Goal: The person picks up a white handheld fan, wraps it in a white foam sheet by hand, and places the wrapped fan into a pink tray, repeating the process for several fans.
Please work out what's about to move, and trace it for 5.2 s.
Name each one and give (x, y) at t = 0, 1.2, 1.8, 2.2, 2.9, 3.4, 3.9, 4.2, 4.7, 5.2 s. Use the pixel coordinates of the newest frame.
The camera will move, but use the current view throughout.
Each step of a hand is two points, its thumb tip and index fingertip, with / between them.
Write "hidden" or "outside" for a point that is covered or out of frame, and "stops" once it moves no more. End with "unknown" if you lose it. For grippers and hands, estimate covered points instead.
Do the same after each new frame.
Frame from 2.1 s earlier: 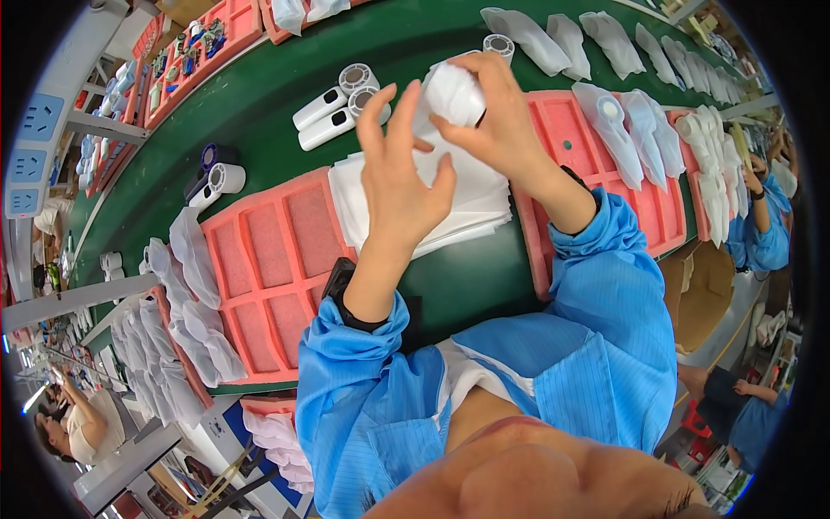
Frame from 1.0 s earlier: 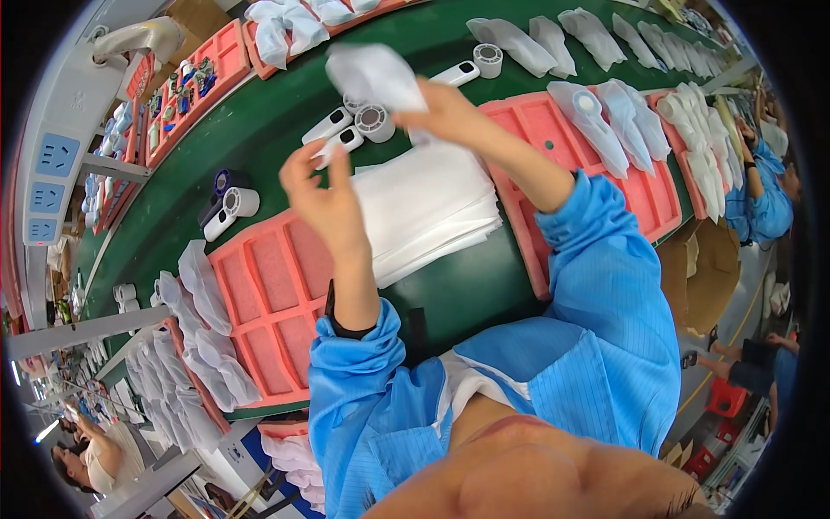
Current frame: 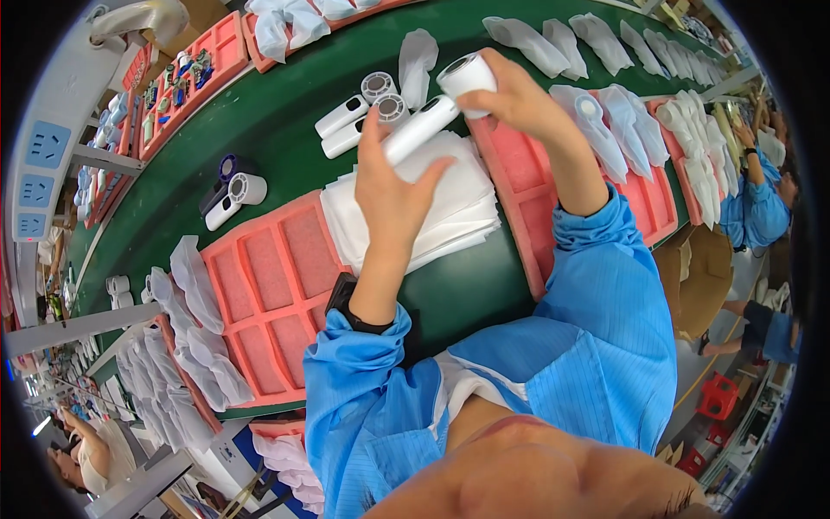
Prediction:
white handheld fan: (441, 106) (509, 91) (469, 151) (427, 151) (399, 156) (409, 126) (539, 41) (541, 54) stops
white handheld fan: (353, 132) (353, 132) (353, 132) (353, 132) (353, 132) (353, 132) (353, 132) (437, 103) (460, 109) (418, 160)
white foam sleeve: hidden (393, 192) (404, 161) (395, 128) (399, 156) (401, 125) (538, 41) (541, 54) stops
white foam sleeve: hidden hidden hidden hidden hidden hidden hidden hidden (429, 172) (385, 178)
left hand: (431, 147)/(394, 121) (452, 169)/(439, 157) (388, 158)/(392, 155) (434, 174)/(430, 165) (432, 194)/(398, 140) (389, 169)/(366, 166) (461, 174)/(448, 164) (453, 174)/(444, 170) (434, 163)/(432, 162) (378, 150)/(381, 151)
right hand: (459, 97)/(462, 66) (513, 101)/(513, 47) (457, 181)/(425, 116) (427, 157)/(410, 95) (436, 185)/(415, 113) (425, 160)/(425, 127) (516, 53)/(527, 47) (463, 99)/(453, 62) (534, 89)/(528, 42) (436, 179)/(409, 122)

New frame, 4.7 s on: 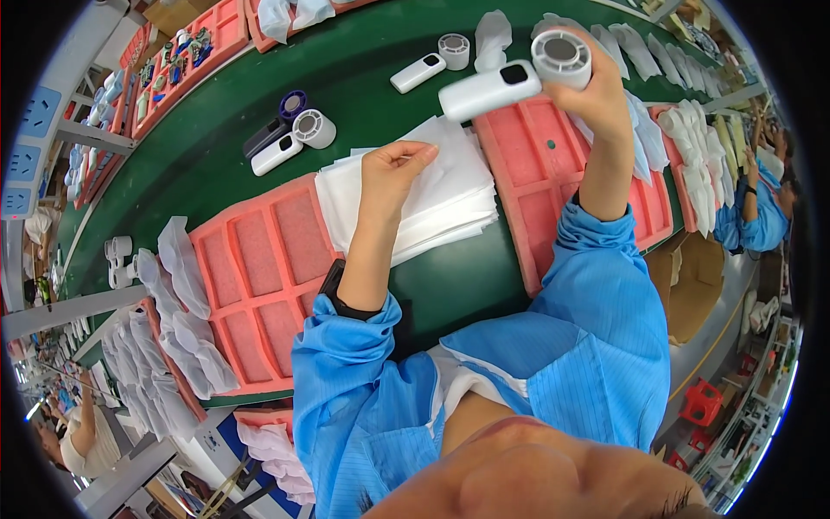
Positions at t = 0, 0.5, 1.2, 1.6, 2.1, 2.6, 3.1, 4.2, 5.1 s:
white handheld fan: (519, 78) (432, 141) (429, 128) (380, 147) (369, 148) (411, 25) (449, 41) stops
white handheld fan: (431, 62) (431, 62) (431, 62) (431, 62) (431, 62) (431, 62) (484, 50) (430, 113) (402, 121)
white foam sleeve: (438, 156) (401, 154) (401, 117) (383, 146) (370, 147) (411, 25) (449, 41) stops
white foam sleeve: hidden hidden hidden hidden hidden hidden (457, 151) (401, 117) (400, 121)
left hand: (435, 149)/(433, 149) (380, 133)/(383, 135) (442, 160)/(437, 149) (430, 154)/(403, 105) (423, 160)/(374, 142) (440, 148)/(421, 134) (452, 160)/(445, 159) (439, 159)/(429, 125) (418, 155)/(391, 142)
right hand: (543, 82)/(541, 36) (438, 166)/(415, 105) (423, 142)/(418, 87) (437, 166)/(430, 89) (428, 142)/(427, 103) (409, 63)/(419, 52) (501, 54)/(495, 33) (423, 136)/(421, 72) (419, 153)/(415, 108)

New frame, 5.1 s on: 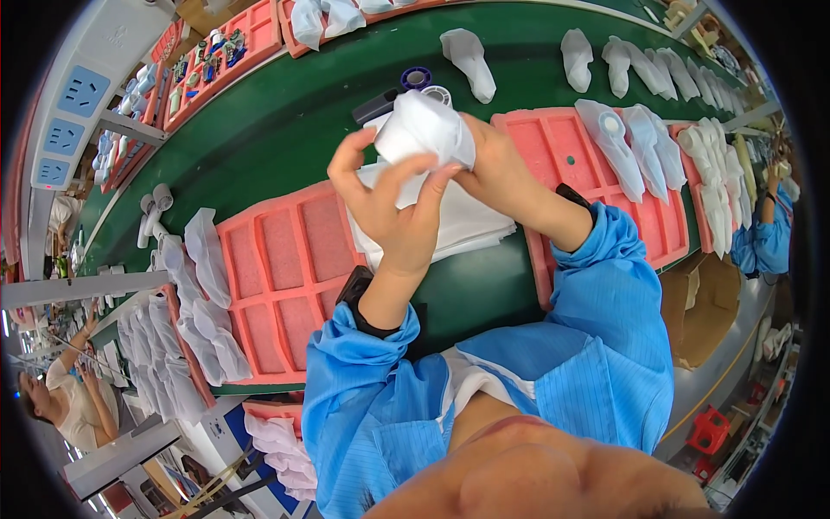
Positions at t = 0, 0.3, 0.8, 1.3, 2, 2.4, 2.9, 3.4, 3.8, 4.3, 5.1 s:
white handheld fan: (423, 132) (423, 145) (532, 56) (532, 56) (532, 56) (532, 56) (532, 56) (532, 56) (532, 56) hidden hidden
white handheld fan: (433, 97) (433, 97) (433, 97) (442, 105) (436, 146) (457, 109) (427, 113) (415, 148) (497, 43) (485, 36) hidden
dark purple handheld fan: (393, 96) (393, 96) (393, 96) (393, 96) (393, 96) (393, 96) (393, 96) (393, 96) (393, 96) (483, 52) (401, 139)
white foam sleeve: (423, 132) (423, 145) (532, 56) (532, 56) (532, 56) (532, 56) (532, 56) (532, 56) (532, 56) hidden hidden
white foam sleeve: hidden hidden hidden (454, 164) (397, 117) (454, 109) (425, 108) (415, 148) (497, 43) (485, 36) hidden
white foam sleeve: hidden hidden hidden hidden hidden hidden hidden hidden hidden (454, 173) (417, 103)
left hand: (440, 165)/(415, 151) (387, 143)/(369, 139) (474, 176)/(465, 171) (444, 156)/(440, 154) (410, 151)/(409, 147) (456, 174)/(440, 131) (425, 167)/(398, 133) (381, 147)/(363, 139) (482, 174)/(471, 164) (453, 158)/(449, 157) (473, 170)/(476, 149)
right hand: (443, 163)/(440, 121) (463, 168)/(450, 139) (490, 88)/(493, 62) (466, 115)/(464, 77) (449, 169)/(421, 108) (446, 142)/(454, 67) (450, 171)/(435, 126) (453, 167)/(444, 141) (502, 63)/(507, 43) (509, 66)/(510, 34) (462, 130)/(441, 75)

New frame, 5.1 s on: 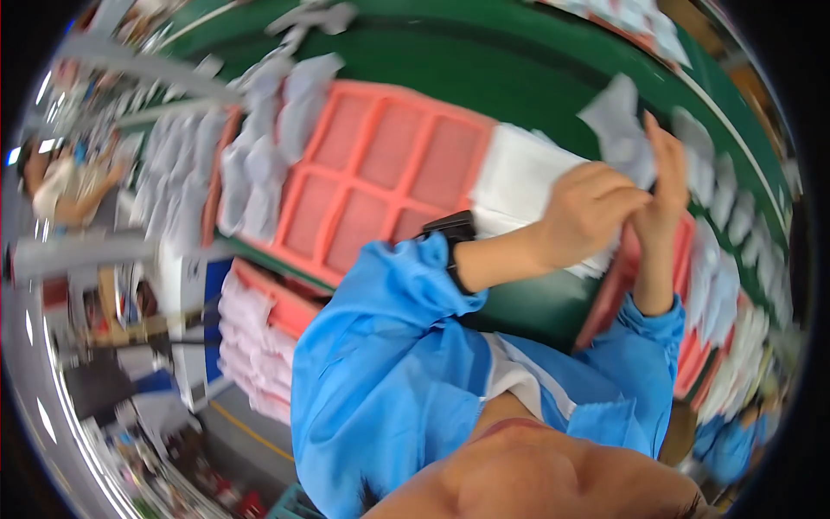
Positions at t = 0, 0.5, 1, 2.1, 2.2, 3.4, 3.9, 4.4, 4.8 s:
dark purple handheld fan: (633, 153) (604, 219) (625, 170) hidden hidden hidden hidden hidden hidden
white handheld fan: hidden hidden hidden (353, 13) (348, 16) (578, 90) (632, 120) (697, 155) (661, 208)
white foam sleeve: (617, 123) (661, 174) (675, 153) (714, 170) (714, 170) hidden hidden hidden hidden
white foam sleeve: hidden hidden hidden hidden hidden hidden hidden (586, 187) (592, 162)
left hand: (622, 209)/(641, 198) (633, 251)/(661, 201) (638, 171)/(626, 154) (389, 27)/(364, 4) (379, 31)/(357, 10) (595, 105)/(577, 64) (594, 201)/(587, 180) (589, 177)/(585, 172) (594, 150)/(591, 149)
right hand: (625, 169)/(649, 120) (619, 210)/(629, 161) (635, 167)/(636, 150) (593, 184)/(589, 155) (588, 181)/(582, 152) (603, 140)/(632, 108) (617, 147)/(638, 119) (687, 174)/(718, 153) (669, 249)/(687, 189)

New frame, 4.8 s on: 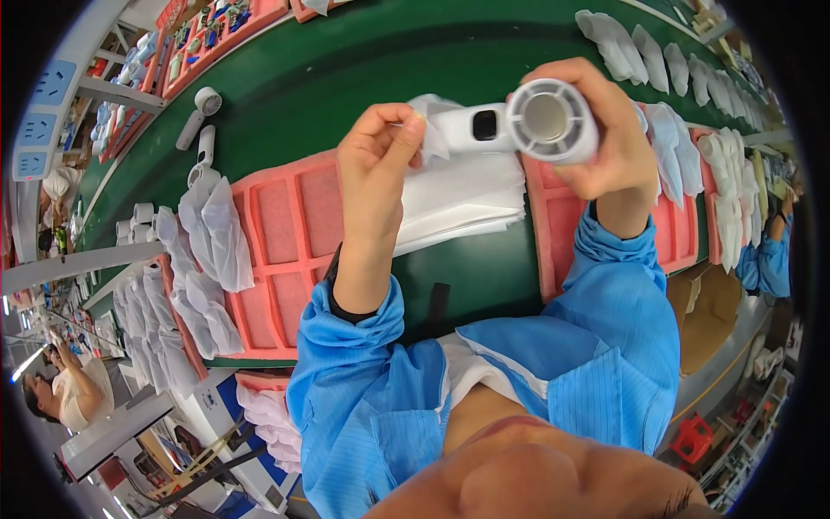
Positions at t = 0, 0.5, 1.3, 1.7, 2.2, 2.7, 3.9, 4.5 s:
white handheld fan: (519, 125) (458, 115) (494, 76) (449, 123) (470, 72) (477, 15) (565, 36) (565, 36)
white handheld fan: (205, 153) (205, 153) (205, 153) (205, 153) (205, 153) (205, 153) (529, 31) (535, 67)
white foam sleeve: (434, 126) (376, 87) (479, 70) (449, 123) (466, 70) (477, 15) (565, 36) (565, 36)
left hand: (418, 119)/(418, 118) (370, 111)/(363, 104) (487, 148)/(480, 110) (458, 170)/(437, 117) (421, 113)/(400, 113) (496, 157)/(472, 140) (481, 137)/(478, 134) (492, 155)/(480, 142)
right hand: (558, 159)/(531, 85) (493, 150)/(460, 85) (476, 107)/(484, 41) (460, 157)/(436, 85) (463, 124)/(463, 90) (471, 41)/(476, 26) (545, 52)/(527, 5) (556, 97)/(560, 49)

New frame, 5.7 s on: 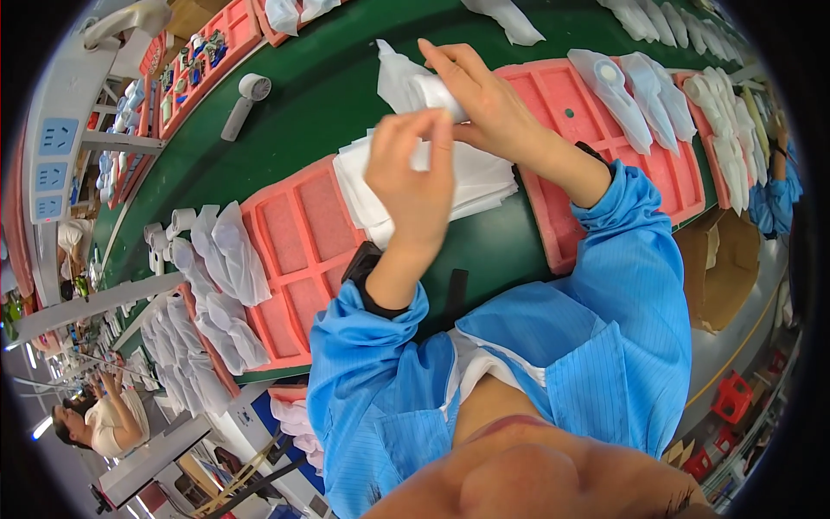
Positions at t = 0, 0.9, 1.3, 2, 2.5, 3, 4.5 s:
white handheld fan: (434, 95) (402, 151) (385, 100) (415, 64) (494, 7) stops
light grey handheld fan: (246, 104) (246, 104) (246, 104) (246, 104) (246, 104) (278, 89) (369, 194)
white foam sleeve: (405, 80) (402, 145) (386, 98) (415, 64) (494, 7) stops
left hand: (443, 122)/(438, 116) (419, 180)/(379, 135) (423, 136)/(380, 124) (392, 109)/(378, 106) (482, 143)/(472, 136) (474, 130)/(468, 126) (416, 176)/(370, 131)
right hand: (440, 120)/(418, 56) (436, 158)/(409, 101) (425, 124)/(429, 91) (446, 78)/(445, 70) (318, 33)/(334, 10) (297, 81)/(302, 56) (440, 184)/(394, 123)

